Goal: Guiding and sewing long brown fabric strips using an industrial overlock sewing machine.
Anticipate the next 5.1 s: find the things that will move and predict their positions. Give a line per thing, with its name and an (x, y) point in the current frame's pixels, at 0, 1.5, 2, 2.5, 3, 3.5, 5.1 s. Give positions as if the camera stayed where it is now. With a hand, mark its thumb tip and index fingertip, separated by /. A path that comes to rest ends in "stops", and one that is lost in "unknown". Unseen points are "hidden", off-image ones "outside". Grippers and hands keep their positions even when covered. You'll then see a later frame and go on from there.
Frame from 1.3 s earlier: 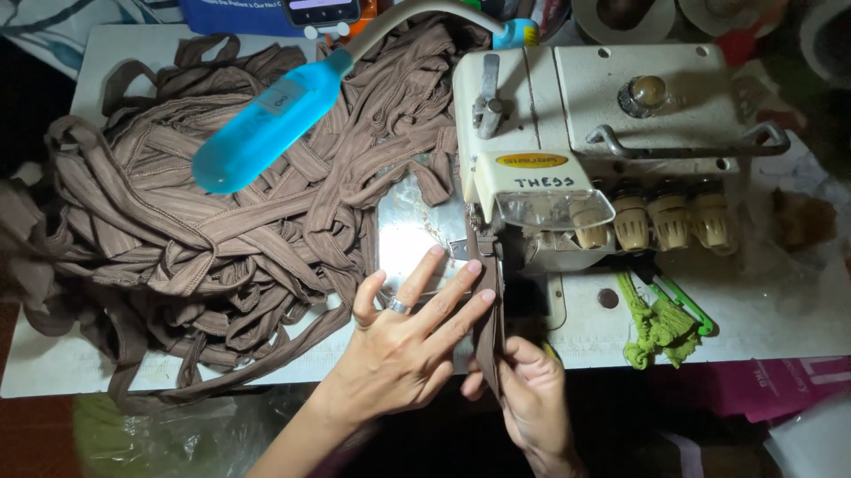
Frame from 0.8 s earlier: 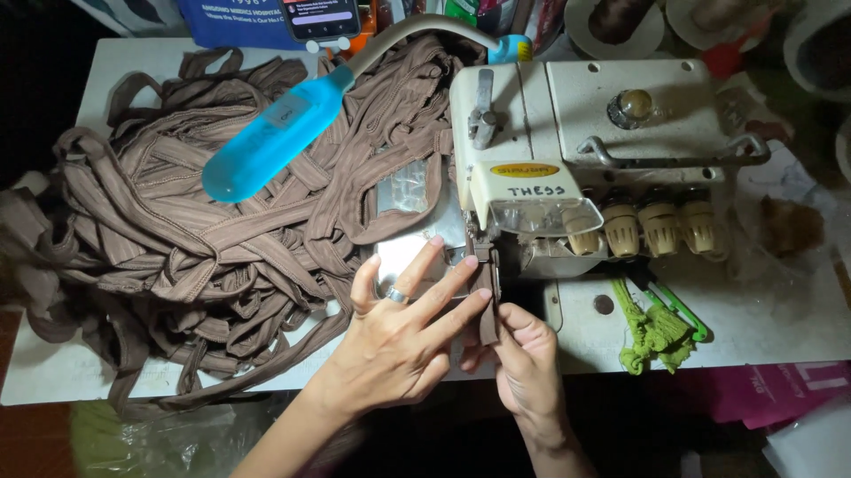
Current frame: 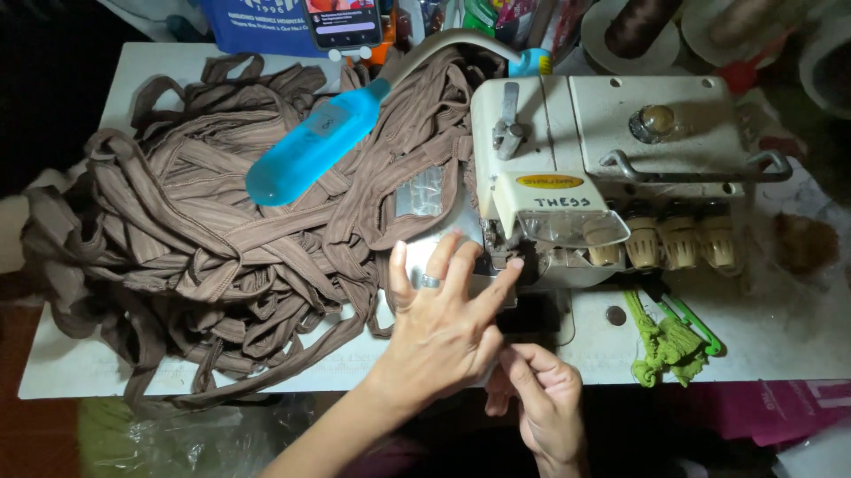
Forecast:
long brown fabric strip: hidden (338, 453) outside outside (314, 477) (365, 425) (482, 337)
left hand: (494, 326)/(516, 261) (313, 477)/(307, 449) outside outside outside (220, 464)/(229, 439) (451, 248)/(445, 249)
right hand: (511, 358)/(493, 360) (380, 471)/(372, 456) outside outside (454, 455)/(458, 457) (484, 435)/(481, 419) (518, 412)/(506, 365)

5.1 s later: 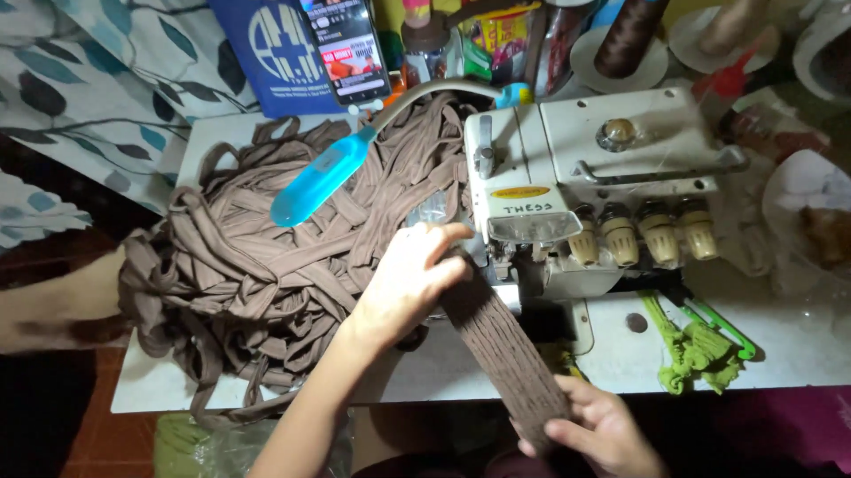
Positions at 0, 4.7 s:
long brown fabric strip: (503, 352) (512, 374)
left hand: (464, 269)/(458, 270) (476, 356)/(488, 303)
right hand: (547, 427)/(534, 382) outside

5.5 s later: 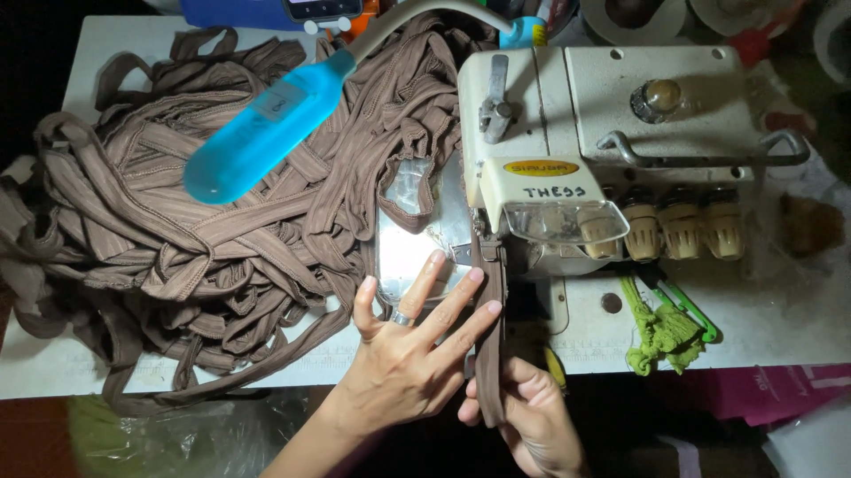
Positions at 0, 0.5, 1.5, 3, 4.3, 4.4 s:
tangled pile of brown fabric strips: (219, 219) (219, 219) (219, 219) (157, 220) (167, 228) (167, 228)
long brown fabric strip: (491, 319) (493, 277) (490, 244) hidden hidden hidden
left hand: (468, 357)/(495, 303) (465, 334)/(488, 289) (464, 317)/(498, 268) (234, 95)/(238, 90) (439, 235)/(448, 181) (438, 238)/(447, 189)
right hand: (484, 387)/(476, 386) (475, 335)/(465, 328) (517, 361)/(509, 343) (504, 390)/(496, 372) (519, 394)/(511, 376) (518, 395)/(511, 377)

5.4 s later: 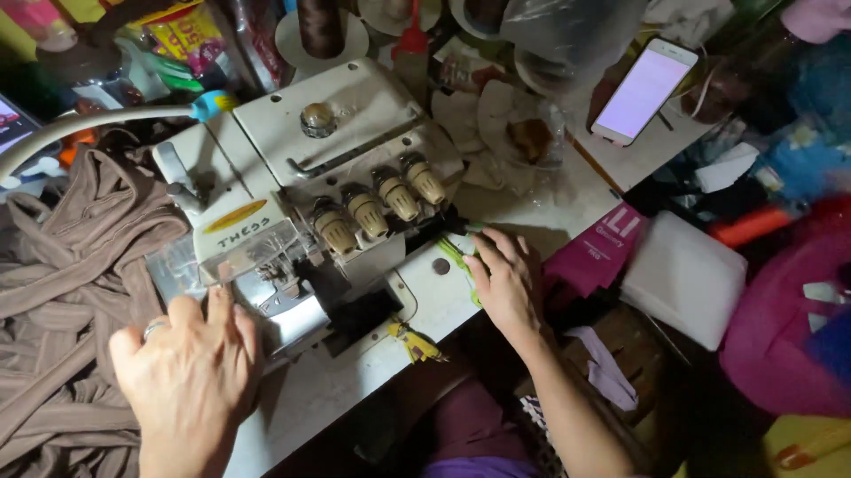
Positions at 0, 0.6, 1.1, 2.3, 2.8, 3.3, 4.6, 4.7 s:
green-handled thread snips: (473, 235) (484, 235) (213, 338) (554, 314) (527, 368) (493, 434) hidden hidden
long brown fabric strip: (226, 303) (175, 333) (174, 342) hidden hidden hidden (522, 459) (547, 446)
left hand: (233, 316)/(196, 280) (180, 341)/(163, 341) (175, 351)/(160, 367) unknown
right hand: (468, 256)/(474, 238) (508, 243)/(491, 225) (249, 341)/(240, 315) (546, 293)/(531, 305) unknown

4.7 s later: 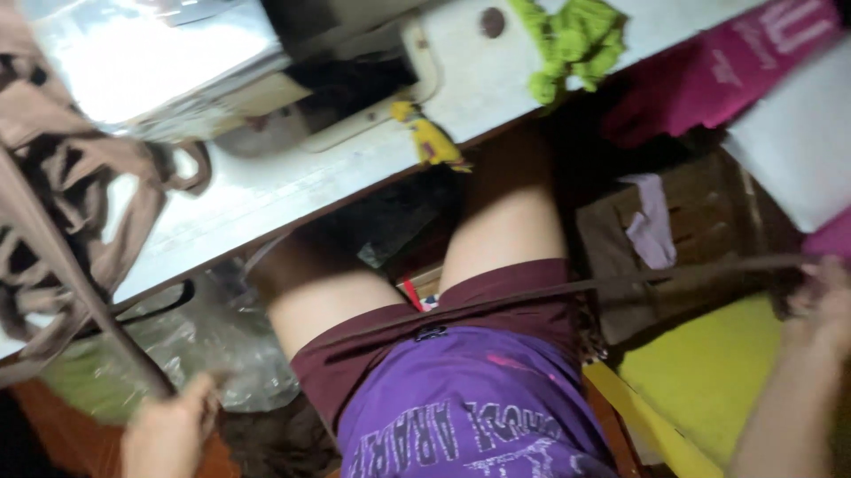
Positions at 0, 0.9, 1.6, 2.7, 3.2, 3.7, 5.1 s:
green-handled thread snips: hidden (776, 273) (358, 295) (753, 284) (760, 268) hidden (447, 277)
long brown fabric strip: (558, 288) (539, 270) (495, 301) (555, 270) stops
long brown fabric strip: hidden (127, 206) (127, 206) (518, 281) (519, 266) (465, 276) (547, 273)
left hand: (212, 376)/(209, 409) (249, 350)/(259, 354) (271, 329)/(282, 334) (333, 314)/(334, 312) (288, 297)/(300, 266) (345, 306)/(337, 234) (397, 316)/(372, 240)

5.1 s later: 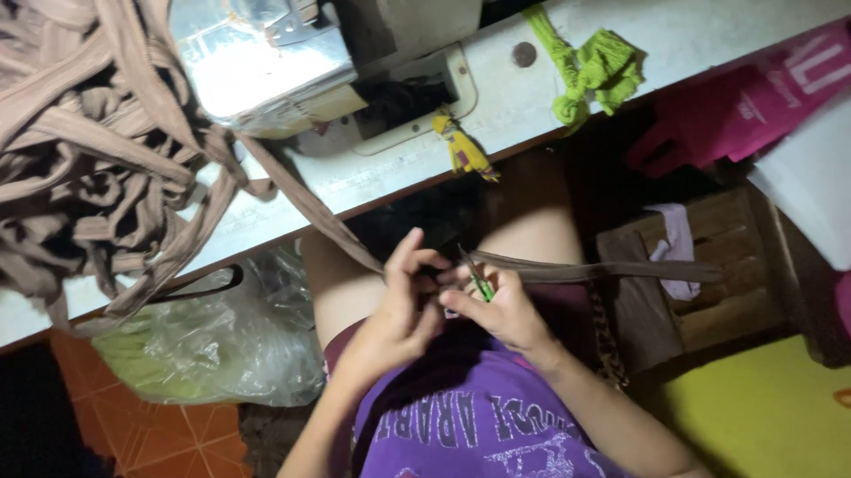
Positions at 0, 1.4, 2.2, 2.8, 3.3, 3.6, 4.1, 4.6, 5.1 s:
green-handled thread snips: (477, 276) (447, 283) (548, 276) (803, 324) (498, 270) (419, 255) (485, 266) (832, 330) (589, 268)
long brown fabric strip: (572, 274) (599, 260) stops
long brown fabric strip: (306, 199) (260, 224) (358, 250) (569, 254) (556, 251) (564, 257) (582, 238) stops
long brown fabric strip: hidden hidden hidden (243, 205) (243, 205) (246, 203) (302, 227) (582, 266) (491, 253)
left hand: (431, 304)/(415, 233) (342, 289)/(333, 287) (445, 295)/(448, 274) (359, 248)/(348, 241) (361, 255)/(361, 262) (357, 267)/(355, 277) (437, 281)/(436, 286) (350, 256)/(361, 249) (364, 260)/(367, 253)
right hand: (445, 293)/(448, 274) (438, 288)/(458, 275) (515, 278)/(515, 277) (768, 309)/(781, 321) (488, 268)/(504, 258) (413, 266)/(439, 261) (454, 278)/(457, 270) (801, 312)/(799, 324) (567, 259)/(581, 255)

